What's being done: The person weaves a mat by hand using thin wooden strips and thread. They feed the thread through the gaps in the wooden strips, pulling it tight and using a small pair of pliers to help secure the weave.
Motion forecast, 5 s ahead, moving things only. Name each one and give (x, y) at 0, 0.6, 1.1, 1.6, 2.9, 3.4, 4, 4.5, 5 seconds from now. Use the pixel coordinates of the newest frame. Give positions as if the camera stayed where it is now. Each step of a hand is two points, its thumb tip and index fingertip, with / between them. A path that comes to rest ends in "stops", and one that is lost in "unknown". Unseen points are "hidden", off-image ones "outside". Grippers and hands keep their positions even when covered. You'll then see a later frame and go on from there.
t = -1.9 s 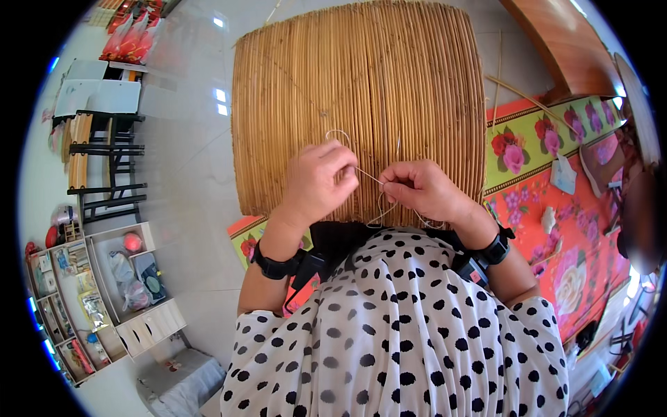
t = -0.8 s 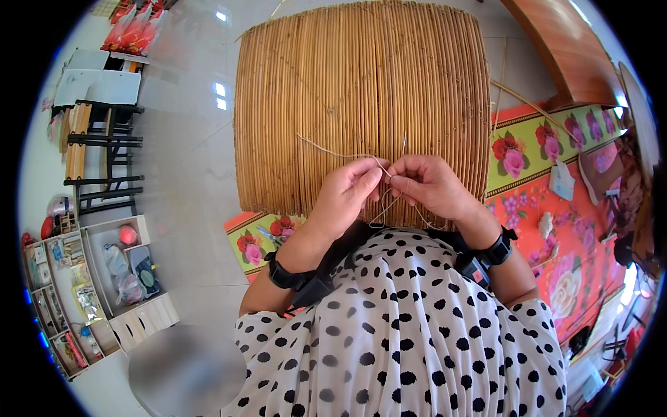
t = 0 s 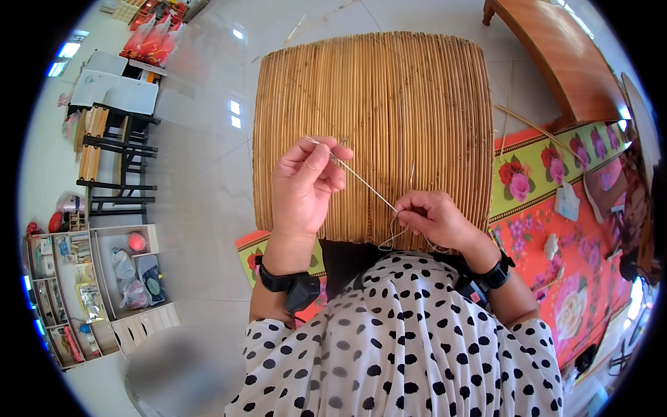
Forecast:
white thread: (375, 192) (376, 195) (397, 203) (376, 229) (407, 215) (399, 213) (407, 216) (406, 215) (397, 215)
left hand: (319, 148)/(330, 144) (338, 164)/(348, 164) (382, 196)/(383, 193) (344, 167)/(348, 167) (411, 196)/(412, 188) (400, 190)/(398, 188) (412, 197)/(406, 190) (410, 196)/(408, 188) (394, 187)/(393, 184)
right hand: (403, 217)/(398, 214) (400, 214)/(403, 211) (409, 197)/(423, 205) (413, 197)/(407, 187) (420, 186)/(420, 195) (424, 184)/(419, 181) (418, 186)/(417, 190) (416, 185)/(416, 190) (423, 183)/(426, 188)

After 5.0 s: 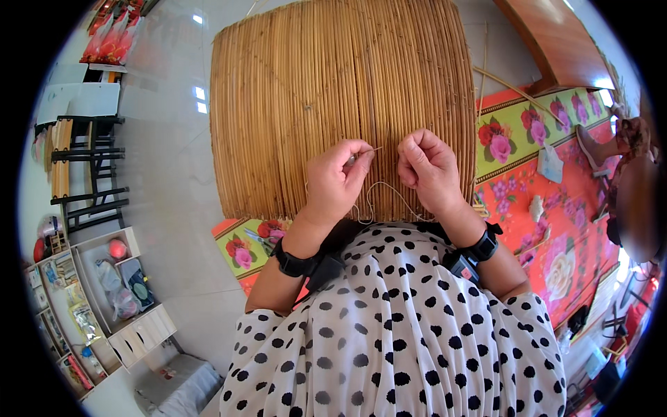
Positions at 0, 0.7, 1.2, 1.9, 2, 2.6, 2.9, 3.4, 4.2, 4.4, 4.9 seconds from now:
white thread: (375, 185) (372, 184) (373, 184) (373, 183) (373, 184) (373, 183) (371, 184) (369, 185) (365, 192) (363, 201) (368, 190)
metal sewing needle: hidden hidden hidden (384, 130) (384, 130) (386, 145) (372, 152) hidden hidden hidden (368, 144)
left hand: (369, 155)/(367, 152) (368, 151)/(367, 148) (368, 153)/(365, 149) (369, 154)/(366, 150) (369, 154)/(366, 150) (370, 154)/(367, 150) (369, 159)/(366, 153) (364, 160)/(361, 156) (354, 152)/(354, 148) (355, 153)/(355, 149) (361, 150)/(360, 150)
right hand: (401, 147)/(405, 153) (390, 156)/(408, 146) (396, 149)/(406, 142) (392, 138)/(393, 121) (392, 138)/(394, 124) (391, 144)/(397, 139) (379, 157)/(383, 154) (366, 150)/(366, 151) (363, 171)/(366, 165) (361, 175)/(364, 170) (372, 149)/(372, 139)

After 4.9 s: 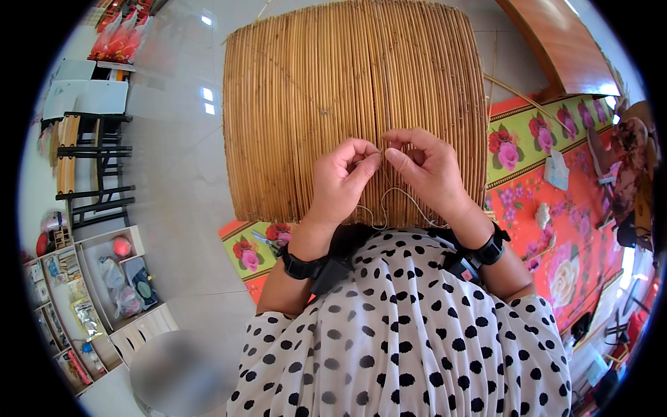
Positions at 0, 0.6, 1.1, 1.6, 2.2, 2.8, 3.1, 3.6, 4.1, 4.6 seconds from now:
metal sewing needle: (385, 150) (380, 159) (377, 166) (383, 160) (385, 159) (386, 158) (386, 158) (385, 163) hidden hidden
left hand: (377, 156)/(376, 156) (376, 157)/(375, 156) (370, 155)/(370, 155) (380, 164)/(372, 163) (385, 161)/(377, 165) (386, 160)/(377, 163) (385, 160)/(377, 162) (381, 156)/(378, 156) (387, 163)/(387, 166) (389, 165)/(390, 168)
right hand: (388, 155)/(388, 145) (394, 140)/(399, 142) (384, 174)/(388, 170) (389, 167)/(394, 165) (389, 165)/(395, 163) unknown

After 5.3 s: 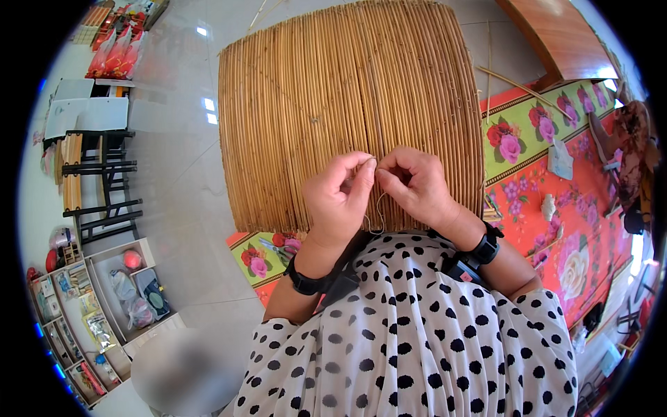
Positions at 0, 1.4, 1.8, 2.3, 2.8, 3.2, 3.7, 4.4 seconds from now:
white thread: (378, 200) (378, 203) (378, 202) (379, 203) (373, 203) (326, 210) (320, 210) (384, 193)
metal sewing needle: (375, 169) (378, 165) (379, 165) (379, 167) (378, 163) hidden hidden (383, 157)
left hand: (370, 165)/(365, 161) (376, 166)/(368, 164) (376, 165)/(368, 164) (376, 166)/(368, 165) (357, 169)/(358, 168) outside outside/(368, 411) (378, 160)/(372, 158)

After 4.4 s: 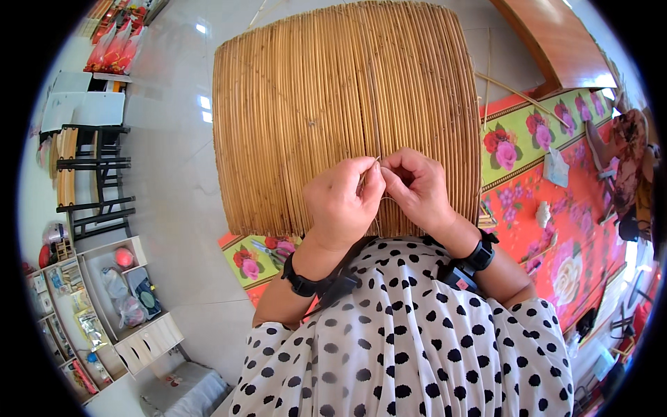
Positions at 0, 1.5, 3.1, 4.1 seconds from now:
left hand: (376, 166)/(370, 164) (379, 166)/(372, 165) (378, 164)/(373, 163) (382, 174)/(384, 177)

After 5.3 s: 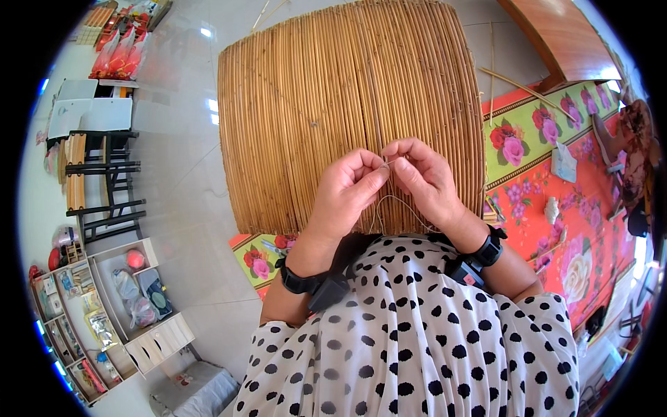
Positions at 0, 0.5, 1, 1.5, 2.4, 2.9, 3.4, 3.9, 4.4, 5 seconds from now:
metal sewing needle: (387, 162) (384, 162) (382, 163) (383, 162) (385, 161) (383, 154) (387, 159) hidden hidden (381, 146)
left hand: (385, 171)/(383, 171) (383, 172)/(383, 176) (372, 165)/(372, 167) (378, 167)/(375, 161) (370, 162)/(371, 165) (377, 167)/(377, 169) (378, 176)/(373, 162) (374, 174)/(370, 157) (375, 182)/(373, 163) (345, 150)/(349, 146)
right hand: (396, 161)/(389, 156) (387, 169)/(386, 164) (384, 173)/(386, 170) (383, 170)/(386, 166) (387, 167)/(390, 163) (391, 167)/(386, 148) (390, 162)/(388, 161) (393, 157)/(391, 160) (399, 151)/(397, 156) (387, 166)/(384, 154)

